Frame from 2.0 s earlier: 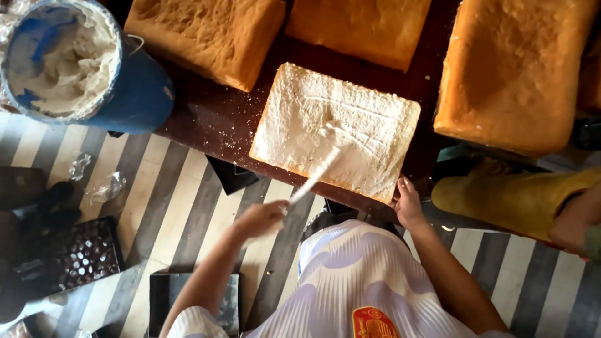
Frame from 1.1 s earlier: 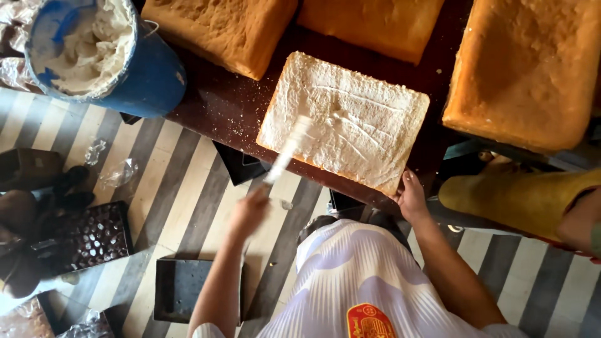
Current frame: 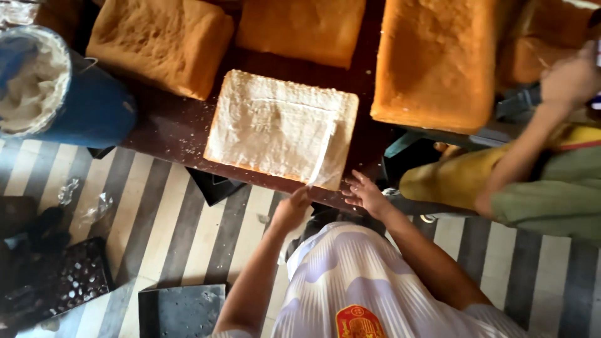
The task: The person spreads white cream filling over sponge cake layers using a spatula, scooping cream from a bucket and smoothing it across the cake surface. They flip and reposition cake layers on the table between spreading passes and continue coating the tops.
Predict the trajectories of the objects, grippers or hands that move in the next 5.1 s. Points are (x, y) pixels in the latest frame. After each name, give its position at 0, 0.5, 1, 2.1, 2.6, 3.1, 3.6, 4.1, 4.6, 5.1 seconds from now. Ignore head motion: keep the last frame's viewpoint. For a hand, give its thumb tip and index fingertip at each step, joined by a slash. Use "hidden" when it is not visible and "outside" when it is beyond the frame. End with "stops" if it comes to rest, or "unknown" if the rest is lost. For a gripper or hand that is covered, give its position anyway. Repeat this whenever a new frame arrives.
long metal spatula: (320, 158) (336, 148) (334, 158) (304, 154) (309, 157) (306, 155) (307, 153) (306, 154) (306, 156) (298, 161)
left hand: (308, 199)/(306, 186) (326, 192)/(324, 177) (326, 200)/(323, 185) (303, 200)/(294, 186) (306, 202)/(298, 187) (304, 202)/(296, 187) (305, 201)/(297, 186) (305, 202)/(297, 187) (307, 203)/(298, 188) (300, 206)/(293, 190)
right hand: (353, 185)/(353, 171) (391, 207)/(390, 197) (412, 251)/(415, 250) (404, 246)/(407, 244) (402, 243)/(405, 242) (401, 240)/(403, 239) (401, 240)/(403, 237) (405, 238)/(405, 235) stops

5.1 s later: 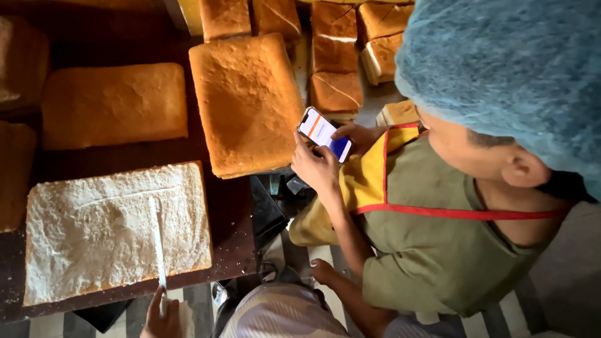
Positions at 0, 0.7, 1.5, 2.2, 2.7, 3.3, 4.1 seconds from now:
long metal spatula: (158, 247) (161, 245) (166, 245) (166, 243) (164, 243) (171, 241) (168, 239)

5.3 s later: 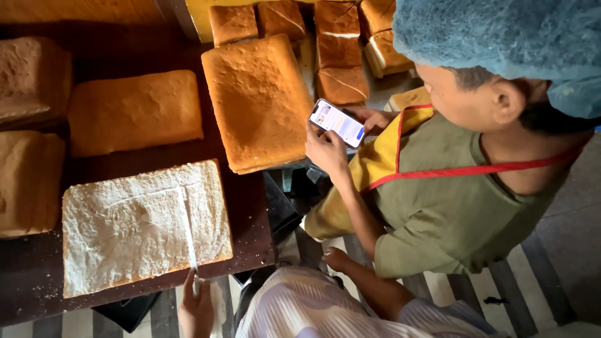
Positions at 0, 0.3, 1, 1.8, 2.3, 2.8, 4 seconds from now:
long metal spatula: (188, 233) (176, 234) (128, 250) (103, 240) (192, 219) (184, 203) (173, 263)
left hand: (204, 282)/(191, 270) (192, 285)/(179, 272) (134, 309)/(126, 295) (119, 289)/(118, 272) (180, 261)/(181, 246) (166, 246)/(169, 231) (124, 301)/(137, 282)
right hand: (321, 257)/(324, 251) (315, 259)/(318, 253) (296, 261)/(301, 255) (290, 262)/(294, 255) (291, 261)/(293, 252) (290, 268)/(294, 259) (299, 290)/(306, 284)

